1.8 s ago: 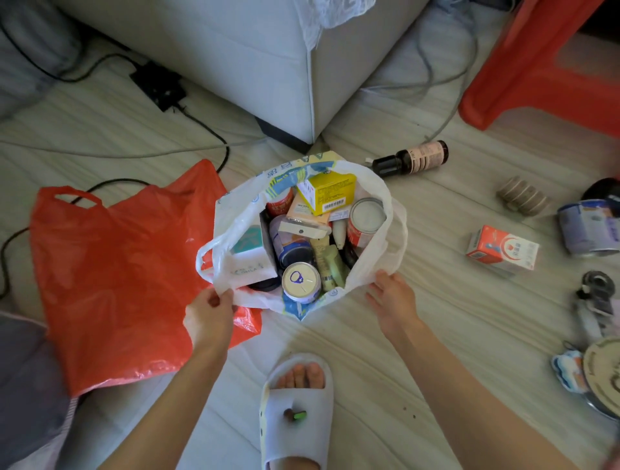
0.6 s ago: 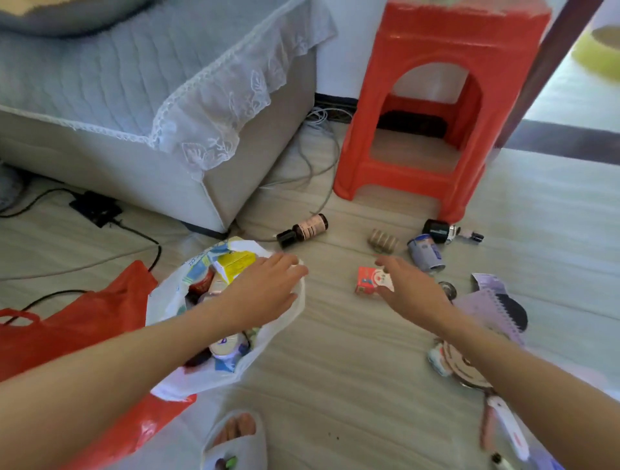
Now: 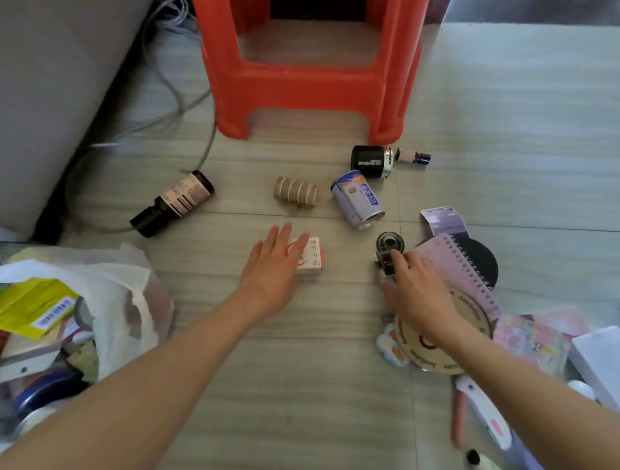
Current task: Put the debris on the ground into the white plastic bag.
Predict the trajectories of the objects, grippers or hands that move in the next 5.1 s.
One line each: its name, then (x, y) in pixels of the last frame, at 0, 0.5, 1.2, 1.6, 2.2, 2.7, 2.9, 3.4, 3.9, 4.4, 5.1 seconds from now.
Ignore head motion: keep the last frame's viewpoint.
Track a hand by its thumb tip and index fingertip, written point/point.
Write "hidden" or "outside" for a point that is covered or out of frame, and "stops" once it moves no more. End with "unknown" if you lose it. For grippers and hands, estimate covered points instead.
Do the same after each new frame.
white plastic bag: (82, 325) (82, 325) (82, 325) (82, 325) (82, 325) (77, 377) (78, 368) stops
red and white drink carton: (304, 254) (286, 282) outside (38, 358) (36, 367) (28, 385) stops
keychain with black tag: (388, 252) (381, 257) (18, 329) outside (40, 340) hidden hidden hidden hidden hidden hidden
brown bottle with pink label: (174, 203) (174, 203) (174, 203) (174, 203) (174, 203) (174, 203) (174, 203) (174, 203) (215, 216) (172, 214) outside
roll of twine: (295, 192) (295, 192) (295, 192) (295, 192) (295, 192) (295, 192) (295, 192) (287, 191) (275, 233) (259, 252) (55, 340)
left hand: (290, 268)/(303, 225) (286, 297)/(281, 251) outside outside outside (11, 392)/(25, 339) (87, 310)/(93, 267) (138, 202)/(129, 168) (209, 236)/(196, 214) (167, 246)/(154, 202) outside
right hand: (385, 282)/(394, 263) (379, 268)/(382, 270) outside outside (22, 343)/(26, 335) (67, 308)/(73, 262) (197, 256)/(201, 216) (281, 200)/(287, 168) (266, 246)/(276, 219) (242, 265)/(264, 238) (18, 351)/(75, 319)

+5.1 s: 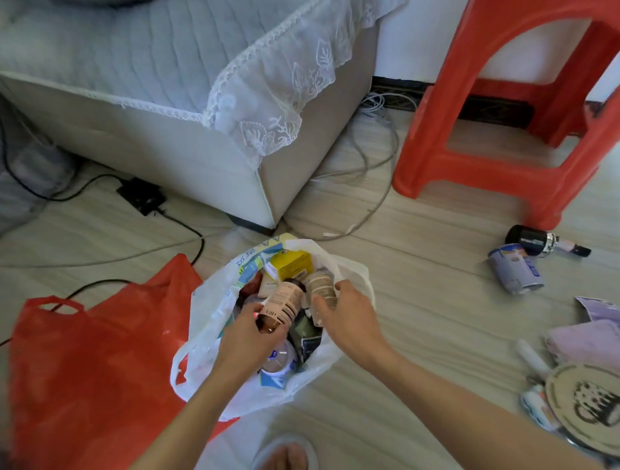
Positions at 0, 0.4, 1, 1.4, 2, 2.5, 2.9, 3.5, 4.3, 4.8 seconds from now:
brown bottle with pink label: (280, 305) (290, 293) (313, 332) (311, 328) (317, 335) (322, 341) stops
round coaster with mug print: (588, 405) (588, 405) (588, 405) (588, 405) (588, 405) (588, 405) (589, 406) (575, 406) (435, 388) (305, 327)
small blue and white packet: (538, 407) (538, 407) (538, 407) (538, 407) (538, 407) (538, 407) (538, 407) (532, 421) (282, 349) (228, 348)
left hand: (284, 326)/(266, 304) (297, 308)/(275, 284) (303, 341)/(304, 310) (292, 365)/(311, 332) (324, 357)/(336, 323) (499, 396)/(548, 364) (546, 447)/(545, 402) (537, 430)/(521, 395) (292, 406)/(270, 292) (232, 358)/(221, 320)
right hand: (317, 290)/(334, 284) (350, 289)/(371, 270) (362, 305)/(355, 314) (363, 303)/(357, 312) (393, 321)/(387, 313) (590, 383)/(593, 342) outside outside (493, 380)/(496, 360) (324, 303)/(322, 304)

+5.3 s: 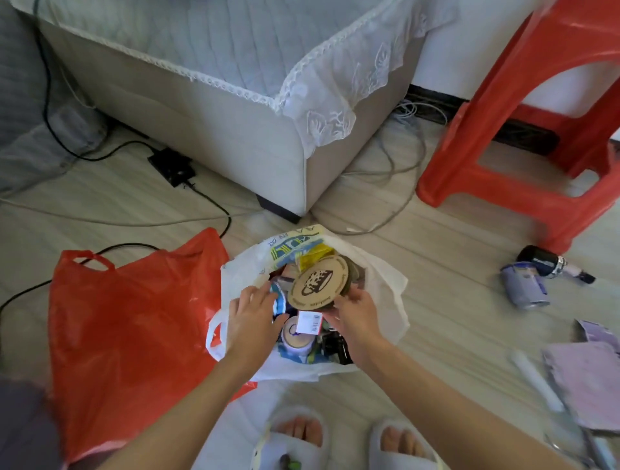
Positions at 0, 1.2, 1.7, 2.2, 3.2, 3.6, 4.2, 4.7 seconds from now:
round coaster with mug print: (319, 283) hidden (283, 290) stops
small translucent white tube: (536, 380) (536, 380) (536, 380) (536, 380) (529, 337) (389, 265) (269, 272) hidden
pink spiral notebook: (586, 383) (586, 383) (586, 383) (586, 383) (618, 369) (543, 311) (320, 299) (305, 304)
left hand: (283, 331)/(274, 308) (332, 315)/(330, 272) outside (525, 404)/(545, 378) (526, 341)/(516, 322) (385, 264)/(379, 245) (259, 280)/(254, 268) (240, 273)/(244, 273)
right hand: (328, 298)/(331, 287) (433, 331)/(446, 280) outside outside outside outside (356, 299)/(351, 303) (331, 311)/(324, 309)

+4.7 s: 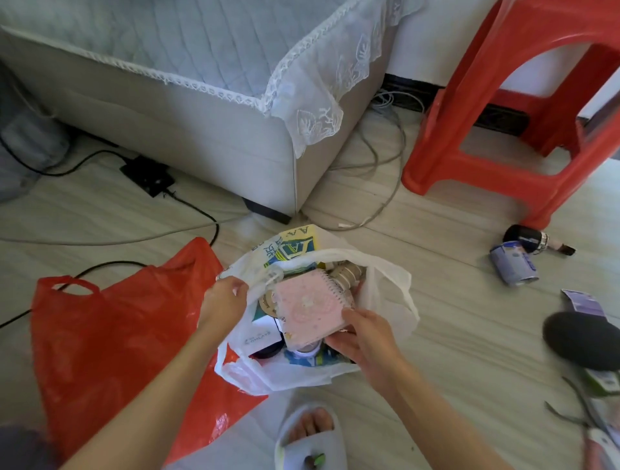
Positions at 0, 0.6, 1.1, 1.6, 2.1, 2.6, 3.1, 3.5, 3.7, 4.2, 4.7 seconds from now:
white plastic bag: (312, 312) (311, 311) (313, 306) (309, 300) stops
pink spiral notebook: (311, 307) (313, 308) (304, 296) (317, 302) (332, 309) stops
black round pad: (584, 340) (584, 340) (584, 340) (584, 340) (584, 340) (584, 340) (588, 335) (561, 307) (554, 276) (354, 270) (282, 304)
green pump bottle: (603, 381) (603, 381) (603, 381) (603, 381) (603, 381) (603, 381) (602, 370) (619, 347) outside (475, 252) (328, 282)
left hand: (239, 283)/(243, 283) (267, 289)/(265, 288) (236, 266)/(238, 268) (372, 285)/(383, 235) (505, 421)/(560, 382) (577, 380)/(589, 352) (563, 358)/(585, 348) (571, 295)/(569, 292) (575, 252)/(578, 264) (347, 226)/(346, 229) (251, 294)/(246, 288)
right hand: (339, 313)/(332, 311) (344, 323)/(338, 324) (331, 301)/(335, 299) (429, 310)/(432, 265) outside outside (609, 378)/(615, 380) outside outside (483, 259)/(492, 263) (329, 280)/(337, 277)

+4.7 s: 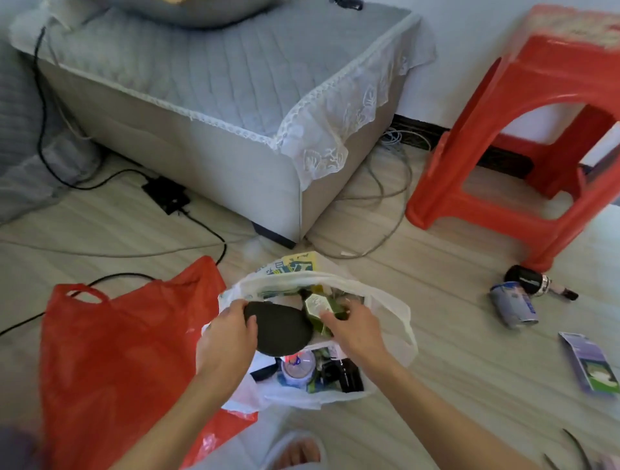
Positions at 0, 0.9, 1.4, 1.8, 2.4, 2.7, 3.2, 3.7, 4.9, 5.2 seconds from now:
white plastic bag: (312, 334) (304, 336) (301, 334) (338, 335) (368, 327) (363, 314) (365, 321) (359, 318) stops
black round pad: (277, 329) (357, 260) stops
left hand: (248, 317)/(244, 310) (233, 350)/(229, 333) (224, 344)/(235, 370) (281, 232)/(295, 237) (339, 257)/(334, 221) (337, 203)/(349, 216) (351, 250)/(339, 240) outside outside outside
right hand: (323, 309)/(332, 307) (395, 334)/(396, 340) (402, 307)/(399, 329) (469, 249)/(470, 257) (487, 286)/(478, 264) (499, 258)/(494, 276) (542, 320)/(527, 317) outside outside outside

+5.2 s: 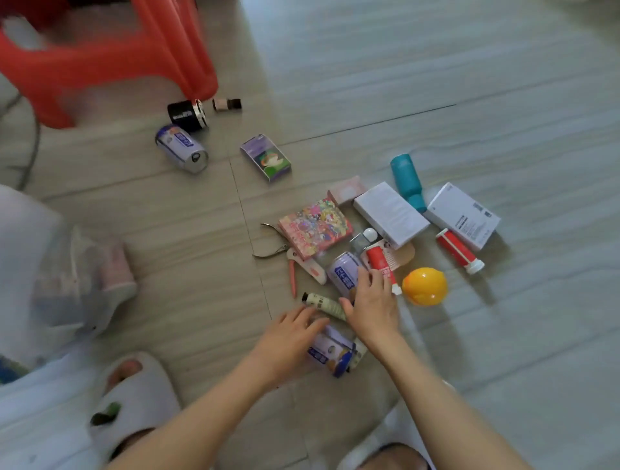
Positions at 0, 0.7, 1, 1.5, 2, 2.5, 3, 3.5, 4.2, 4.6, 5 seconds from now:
white plastic bag: (53, 281) (53, 281) (53, 281) (53, 281) (53, 281) (53, 281) outside outside outside outside outside
lavender and blue drink can: (329, 350) (268, 283) outside outside outside outside stops
lavender and blue drink can: (349, 276) (331, 240) (137, 196) outside outside outside outside outside outside outside outside
left hand: (316, 365)/(327, 320) (260, 307)/(256, 268) outside outside outside outside outside outside outside outside outside
right hand: (341, 297)/(361, 267) (317, 258)/(346, 241) (114, 218)/(163, 196) outside outside outside outside outside outside outside outside

